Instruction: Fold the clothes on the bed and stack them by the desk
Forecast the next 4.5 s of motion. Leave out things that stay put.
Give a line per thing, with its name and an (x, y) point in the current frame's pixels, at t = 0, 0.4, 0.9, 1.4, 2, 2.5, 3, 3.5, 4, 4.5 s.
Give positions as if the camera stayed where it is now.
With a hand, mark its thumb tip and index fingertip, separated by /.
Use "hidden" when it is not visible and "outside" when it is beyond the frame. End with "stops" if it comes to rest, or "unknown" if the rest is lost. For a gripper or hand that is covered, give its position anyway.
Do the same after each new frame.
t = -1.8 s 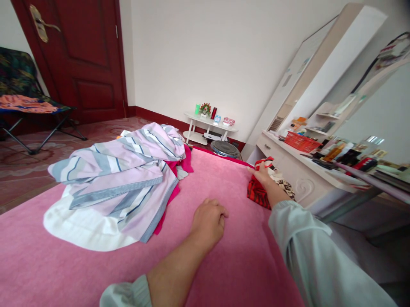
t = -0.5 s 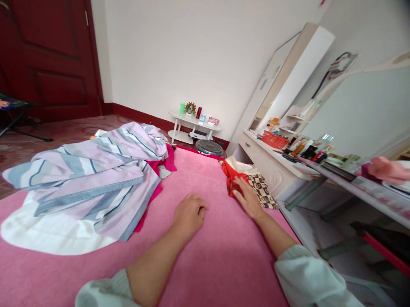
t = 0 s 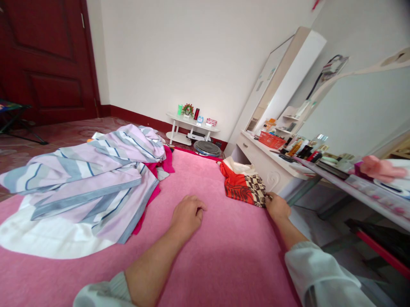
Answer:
lilac and grey striped shirt: (96, 177) (96, 177) (96, 177) (96, 177) (96, 177) (106, 173) (189, 233) (189, 234) (194, 232) (193, 227)
left hand: (199, 210)/(206, 210) (199, 210)/(206, 209) (198, 210)/(206, 209) (198, 211)/(205, 209) (138, 221)/(152, 208) (81, 170)/(83, 165) unknown
right hand: (268, 197)/(268, 193) (241, 190)/(243, 181) (223, 201)/(227, 190) (200, 224)/(204, 208) (204, 223)/(205, 210) (204, 223)/(205, 210) (246, 213)/(224, 202) (225, 217)/(223, 208) (243, 211)/(239, 211) (231, 214)/(235, 202)

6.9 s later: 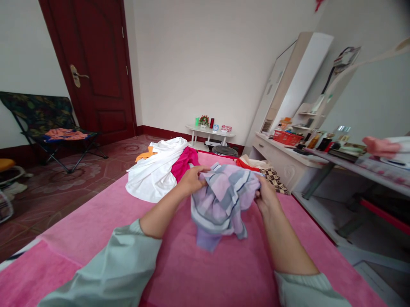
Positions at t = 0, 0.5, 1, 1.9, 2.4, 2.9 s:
lilac and grey striped shirt: (223, 198) (229, 180) (220, 188) (226, 191) (239, 189) (253, 187)
left hand: (209, 182)/(212, 171) (221, 183)/(219, 179) (221, 193)/(226, 183) (222, 186)/(215, 180) unknown
right hand: (253, 174)/(255, 180) (248, 170)/(253, 172) (233, 178)/(232, 181) (236, 175)/(237, 181) unknown

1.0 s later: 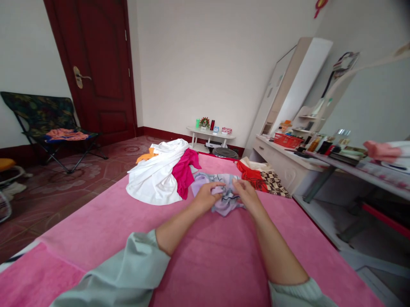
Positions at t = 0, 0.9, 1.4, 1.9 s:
lilac and grey striped shirt: (221, 190) (227, 193) (241, 192) (255, 190)
left hand: (222, 195)/(227, 185) (223, 188)/(216, 182) unknown

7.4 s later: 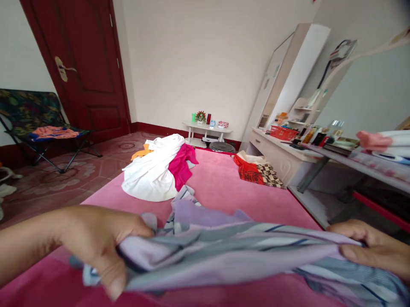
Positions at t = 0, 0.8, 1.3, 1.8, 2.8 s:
lilac and grey striped shirt: (231, 252) (216, 175) (215, 172) (213, 174) (212, 191)
right hand: (331, 250)/(335, 254) (244, 213)/(241, 212) (212, 197)/(210, 196) (252, 188)/(253, 192) (246, 227)/(239, 222)

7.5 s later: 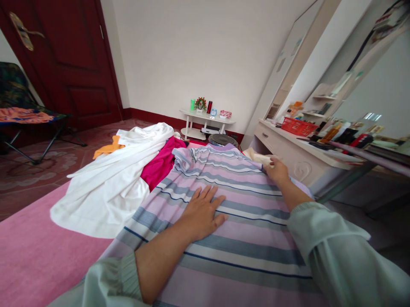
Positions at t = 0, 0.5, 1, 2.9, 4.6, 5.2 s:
lilac and grey striped shirt: (231, 217) (228, 217) (226, 217) (206, 217) (209, 213) (214, 210)
right hand: (266, 166)/(270, 160) (250, 172)/(253, 167) (247, 171)/(253, 158) (224, 190)/(224, 182) (224, 190)/(224, 182) (227, 188)/(228, 178)

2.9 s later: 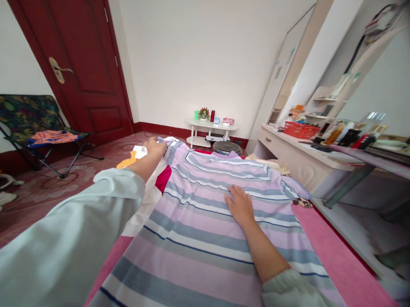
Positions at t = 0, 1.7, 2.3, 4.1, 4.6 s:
lilac and grey striped shirt: (211, 220) (215, 217) (219, 214) (218, 274) (217, 260)
right hand: (227, 195)/(228, 188) (227, 195)/(228, 188) (230, 193)/(231, 184) outside outside

